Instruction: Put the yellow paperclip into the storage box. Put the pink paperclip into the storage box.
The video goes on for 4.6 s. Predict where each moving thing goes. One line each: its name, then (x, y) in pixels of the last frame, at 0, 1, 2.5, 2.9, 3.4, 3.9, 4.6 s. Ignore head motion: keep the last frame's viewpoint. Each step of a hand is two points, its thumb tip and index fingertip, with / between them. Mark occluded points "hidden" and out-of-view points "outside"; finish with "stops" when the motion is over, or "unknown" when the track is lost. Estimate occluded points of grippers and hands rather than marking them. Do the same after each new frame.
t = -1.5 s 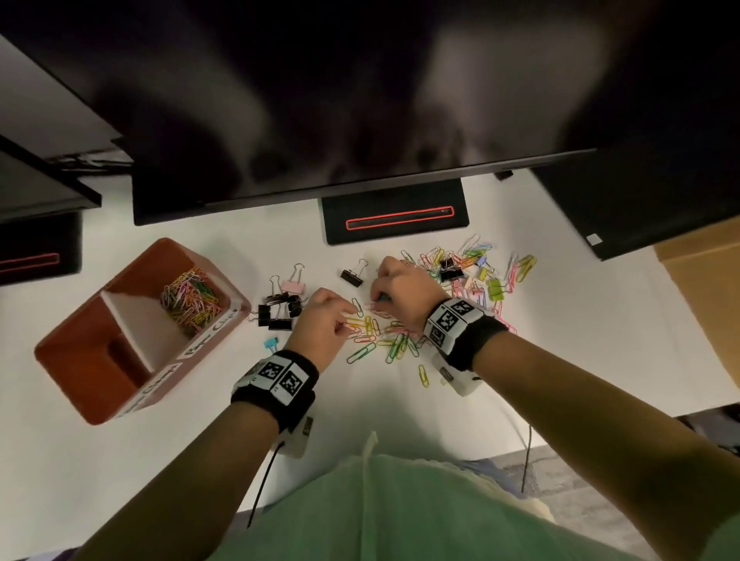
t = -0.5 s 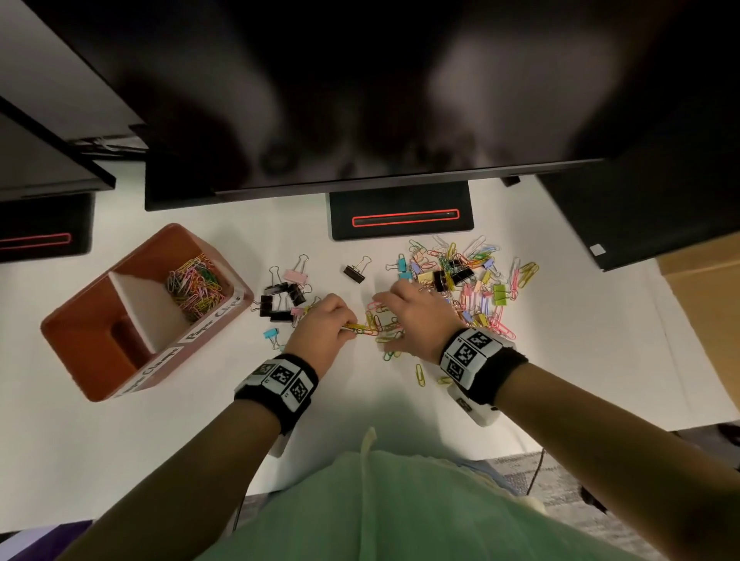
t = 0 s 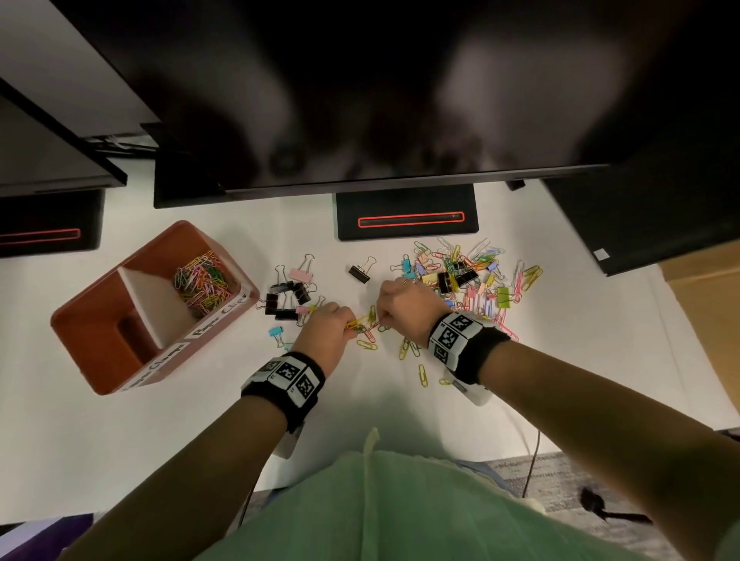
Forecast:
pink and yellow paperclips: (367, 340) (367, 340) (367, 340) (365, 340) (371, 337) (377, 334) (386, 331)
bunch of pink paperclips: hidden hidden hidden hidden (395, 326) (423, 316) (404, 330)
left hand: (354, 329)/(351, 321) (341, 330)/(339, 323) (289, 331)/(292, 304) (368, 350)/(373, 325) (369, 338)/(368, 336) (405, 347)/(398, 321) (382, 331)/(380, 327)
right hand: (384, 316)/(384, 318) (378, 316)/(369, 315) (359, 319)/(348, 307) (427, 316)/(411, 299) (406, 319)/(402, 318) (435, 312)/(430, 307) (417, 328)/(411, 321)

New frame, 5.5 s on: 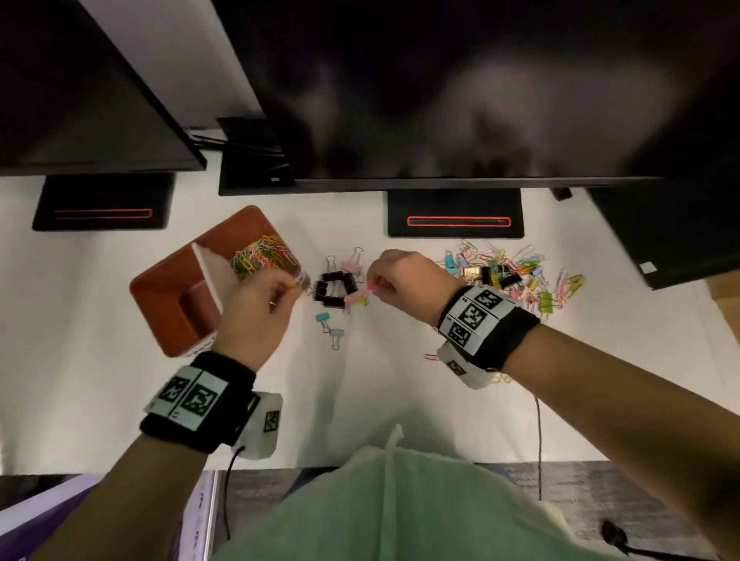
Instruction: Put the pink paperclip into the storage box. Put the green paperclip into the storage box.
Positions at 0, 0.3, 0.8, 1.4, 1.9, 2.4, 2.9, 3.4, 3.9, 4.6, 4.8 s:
bunch of pink paperclips: (370, 288) (235, 245) hidden hidden hidden hidden hidden hidden hidden hidden hidden
lavender binder clip: hidden hidden hidden hidden (460, 269) (437, 263) (427, 260) (418, 258) (410, 257) stops
left hand: (298, 289)/(296, 290) (234, 278)/(228, 266) (358, 283)/(360, 262) (445, 286)/(457, 277) (454, 280)/(460, 253) (439, 265)/(440, 253) (417, 276)/(430, 275) (418, 272)/(429, 272) (466, 284)/(463, 260) (448, 278)/(446, 278) (447, 276)/(445, 277)
right hand: (376, 286)/(370, 285) (241, 260)/(239, 240) (439, 259)/(436, 248) (472, 300)/(472, 271) (473, 281)/(470, 252) (478, 285)/(468, 278) (453, 274)/(469, 241) (465, 265)/(458, 265) (482, 280)/(481, 259) (482, 277)/(473, 279) (483, 282)/(471, 284)

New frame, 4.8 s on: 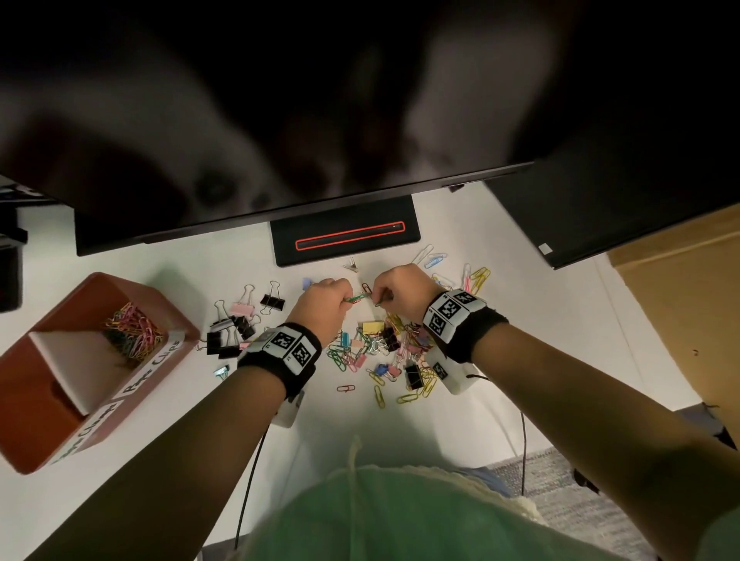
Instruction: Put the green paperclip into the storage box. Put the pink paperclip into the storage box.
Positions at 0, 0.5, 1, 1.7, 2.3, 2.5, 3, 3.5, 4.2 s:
green paperclips: (357, 298) (167, 320) hidden hidden hidden hidden hidden hidden hidden
pink paperclip: (367, 289) (367, 289) (367, 289) (367, 290) (375, 291) (362, 280) (353, 300) (374, 298) (379, 310)
green paperclip: hidden hidden hidden (448, 213) (448, 213) (448, 213) (438, 225) (424, 261) (420, 294)
left hand: (347, 299)/(346, 300) (175, 329)/(170, 327) (108, 344)/(96, 317) (374, 290)/(352, 279) (370, 290)/(371, 289) (364, 279)/(360, 280) (356, 301)/(354, 300) (377, 294)/(379, 294) (385, 312)/(382, 305)
right hand: (384, 299)/(374, 302) (239, 294)/(231, 293) (117, 341)/(112, 326) (438, 263)/(420, 253) (439, 267)/(434, 265) (453, 235)/(453, 233) (446, 226)/(442, 225) (428, 261)/(424, 259) (429, 300)/(417, 290)

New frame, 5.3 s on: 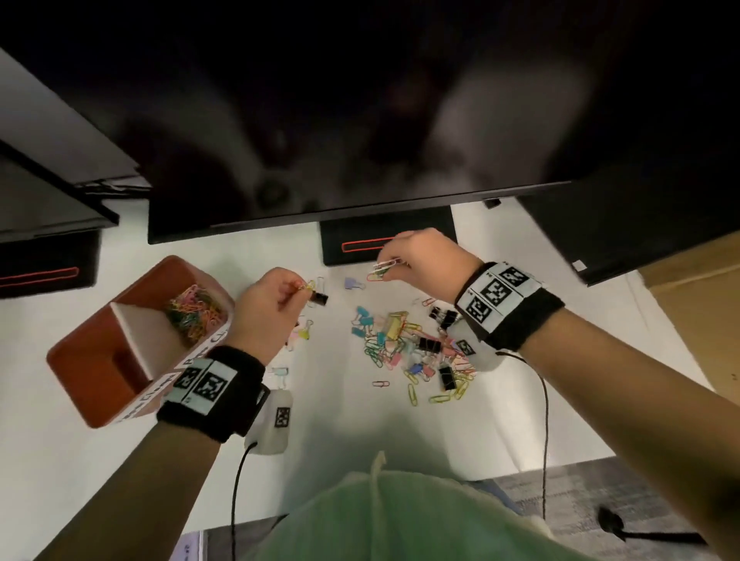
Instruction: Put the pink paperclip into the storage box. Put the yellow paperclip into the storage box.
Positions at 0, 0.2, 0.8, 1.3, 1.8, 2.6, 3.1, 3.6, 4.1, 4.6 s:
green paperclip: (383, 268) (223, 284) hidden hidden hidden hidden hidden hidden hidden hidden
yellow binder clip: (394, 327) (394, 328) (393, 329) (391, 330) (346, 315) (321, 312) stops
black binder clips: (444, 317) (443, 316) (442, 315) (441, 314) (452, 284) stops
bunch of green and yellow paperclips: hidden hidden hidden hidden hidden hidden hidden (369, 358) (363, 354) (352, 357)
left hand: (305, 289)/(304, 287) (179, 305)/(174, 305) (222, 318)/(233, 299) (388, 338)/(402, 313) (356, 325)/(356, 300) (398, 331)/(399, 316) (394, 324)/(392, 323) (362, 370)/(367, 350) (360, 359)/(358, 351) (346, 358)/(347, 354)
right hand: (382, 274)/(379, 268) (225, 288)/(228, 279) (280, 296)/(275, 288) (438, 328)/(431, 310) (447, 288)/(442, 273) (422, 337)/(410, 317) (420, 322)/(415, 325) (406, 333)/(404, 331) (383, 331)/(382, 332) (379, 335)/(376, 337)

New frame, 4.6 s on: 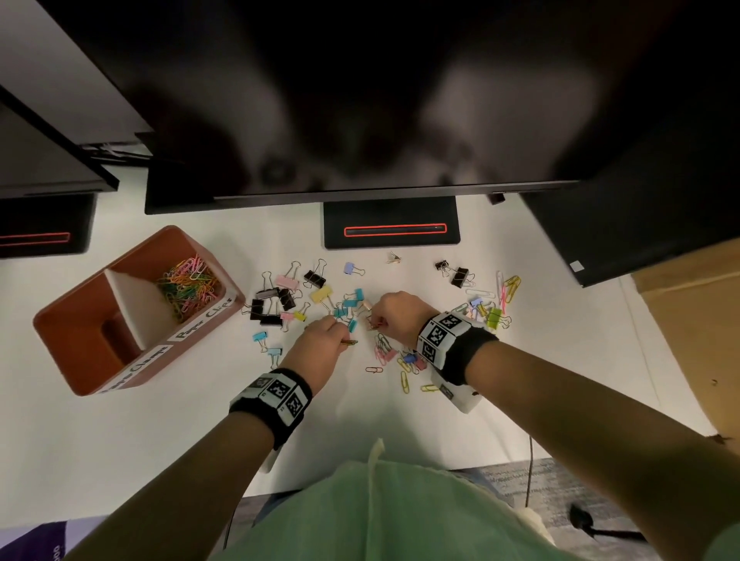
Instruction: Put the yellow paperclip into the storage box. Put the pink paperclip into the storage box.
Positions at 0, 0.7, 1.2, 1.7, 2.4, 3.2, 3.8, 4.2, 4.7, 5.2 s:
bunch of green and yellow paperclips: (349, 341) (174, 274) hidden hidden hidden hidden hidden hidden hidden hidden
blue binder clip: (409, 359) hidden hidden (410, 360) (405, 342) (401, 281) stops
left hand: (344, 342)/(345, 338) (173, 287)/(169, 281) (190, 304)/(197, 282) (336, 392)/(340, 383) (380, 356)/(387, 348) (351, 347)/(349, 341) (334, 355)/(335, 352) (342, 350)/(339, 351) (362, 359)/(362, 352) (366, 357)/(361, 352)
right hand: (379, 321)/(375, 324) (240, 280)/(237, 278) (230, 280)/(228, 276) (412, 374)/(407, 350) (402, 351)/(396, 338) (402, 327)/(395, 313) (388, 318)/(383, 317) (393, 326)/(386, 323) (406, 339)/(396, 335) (402, 364)/(397, 345)

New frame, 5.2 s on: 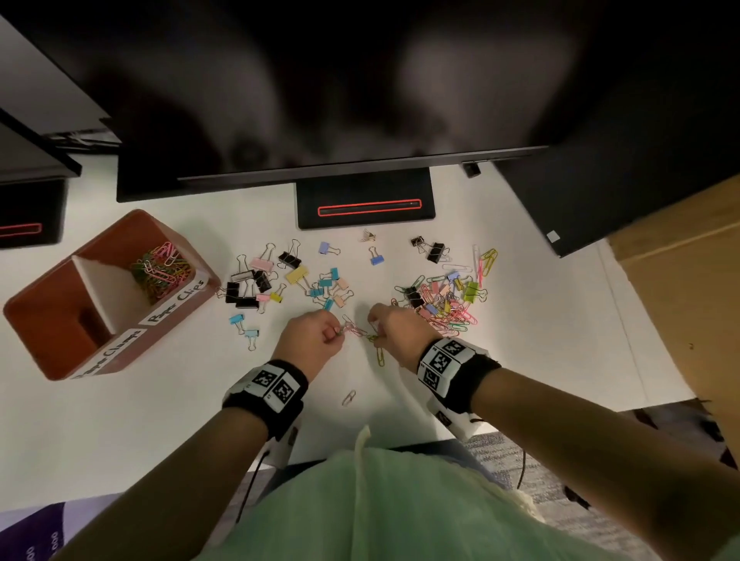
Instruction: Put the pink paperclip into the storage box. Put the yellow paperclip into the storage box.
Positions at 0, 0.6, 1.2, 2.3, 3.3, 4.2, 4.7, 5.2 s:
pink paperclips: (351, 329) (352, 328) (348, 332) (128, 263) hidden hidden hidden hidden
yellow paperclip: (380, 356) (380, 356) (372, 344) (186, 282) hidden hidden hidden hidden
left hand: (342, 335)/(338, 330) (349, 333)/(353, 313) (344, 334)/(338, 336) (154, 282)/(152, 278) (361, 421)/(343, 404) (430, 361)/(420, 360) (435, 363)/(421, 334) (414, 344)/(412, 339)
right hand: (379, 340)/(374, 322) (381, 320)/(370, 320) (387, 343)/(379, 342) (207, 275)/(212, 278) (426, 374)/(416, 358) (466, 355)/(450, 327) (446, 345)/(439, 326) (440, 338)/(433, 331)

